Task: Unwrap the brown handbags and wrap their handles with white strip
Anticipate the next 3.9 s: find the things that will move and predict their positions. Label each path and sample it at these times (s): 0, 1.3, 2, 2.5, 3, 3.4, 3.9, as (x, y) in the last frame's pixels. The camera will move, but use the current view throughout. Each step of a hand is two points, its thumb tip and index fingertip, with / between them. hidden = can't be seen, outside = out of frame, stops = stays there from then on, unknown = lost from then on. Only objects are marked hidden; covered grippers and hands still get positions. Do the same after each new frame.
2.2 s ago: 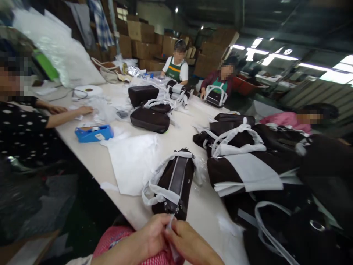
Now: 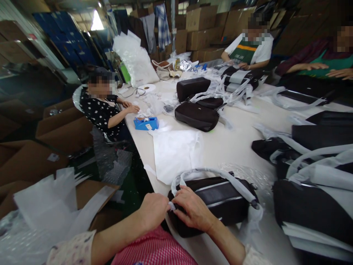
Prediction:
dark brown handbag with white-wrapped handles: (211, 202) (214, 204) (220, 202) stops
small white wrapping strip: (171, 206) hidden hidden hidden (179, 201) hidden hidden
left hand: (168, 206)/(164, 212) (170, 205)/(172, 208) (176, 211)/(175, 215) (179, 209)/(177, 213) (181, 198)/(173, 208) (179, 202)/(175, 211) (178, 201)/(175, 207)
right hand: (175, 212)/(173, 209) (176, 208)/(178, 207) (180, 219)/(177, 209) (185, 210)/(179, 213) (184, 200)/(181, 205) stops

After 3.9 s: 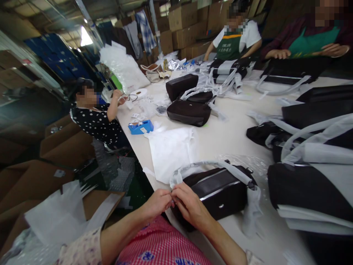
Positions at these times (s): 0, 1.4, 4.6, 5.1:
dark brown handbag with white-wrapped handles: (212, 193) (214, 193) (214, 192) (212, 184)
left hand: (173, 199)/(171, 204) (172, 201)/(175, 206) (189, 200)/(182, 204) (188, 201)/(182, 205)
right hand: (177, 198)/(174, 203) (179, 200)/(177, 203) (211, 255)/outside (188, 202)/(185, 214)

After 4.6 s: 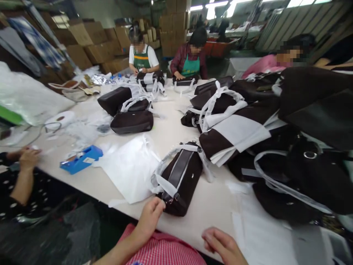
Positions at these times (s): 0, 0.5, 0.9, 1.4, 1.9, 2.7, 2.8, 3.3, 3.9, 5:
dark brown handbag with white-wrapped handles: (181, 179) (177, 174) (176, 172) (178, 174) (183, 176) (179, 175) (179, 175) (175, 180) stops
small white wrapping strip: hidden (166, 204) (166, 203) (167, 210) hidden hidden hidden hidden hidden (156, 211)
left hand: (167, 201)/(163, 210) (166, 202)/(164, 211) (165, 201)/(163, 211) (166, 200)/(164, 209) (164, 202)/(164, 208) (157, 203)/(159, 191) (156, 204)/(154, 188) (156, 208)/(148, 192) (157, 212)/(148, 198) (156, 212)/(158, 201)
right hand: (198, 229)/(199, 242) (167, 203)/(169, 216) (168, 202)/(169, 214) (166, 211)/(168, 214) (165, 208)/(172, 211) (159, 203)/(163, 217) (158, 203)/(162, 220) (153, 205)/(158, 211) (152, 205)/(146, 203) (164, 218)/(161, 224)

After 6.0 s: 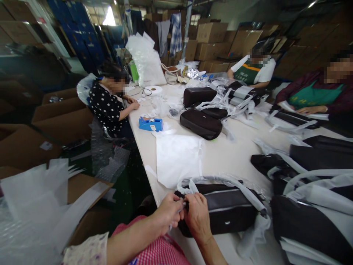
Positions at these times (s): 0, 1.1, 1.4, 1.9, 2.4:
right hand: (188, 202)/(183, 200) (187, 199)/(182, 179) (185, 196)/(183, 179) (186, 214)/(178, 209) (185, 204)/(180, 205)

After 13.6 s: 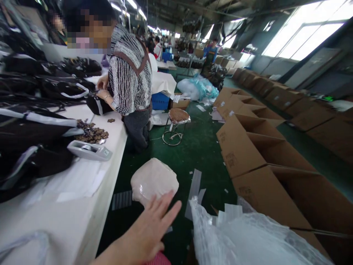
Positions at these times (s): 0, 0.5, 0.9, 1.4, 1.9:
clear air-bubble sheet: (226, 239) (220, 251) (181, 222) (136, 218) (126, 229)
left hand: (156, 245)/(178, 205) (186, 236)/(188, 234) (179, 187)/(179, 191) (98, 212)/(100, 207) (82, 212)/(89, 200)

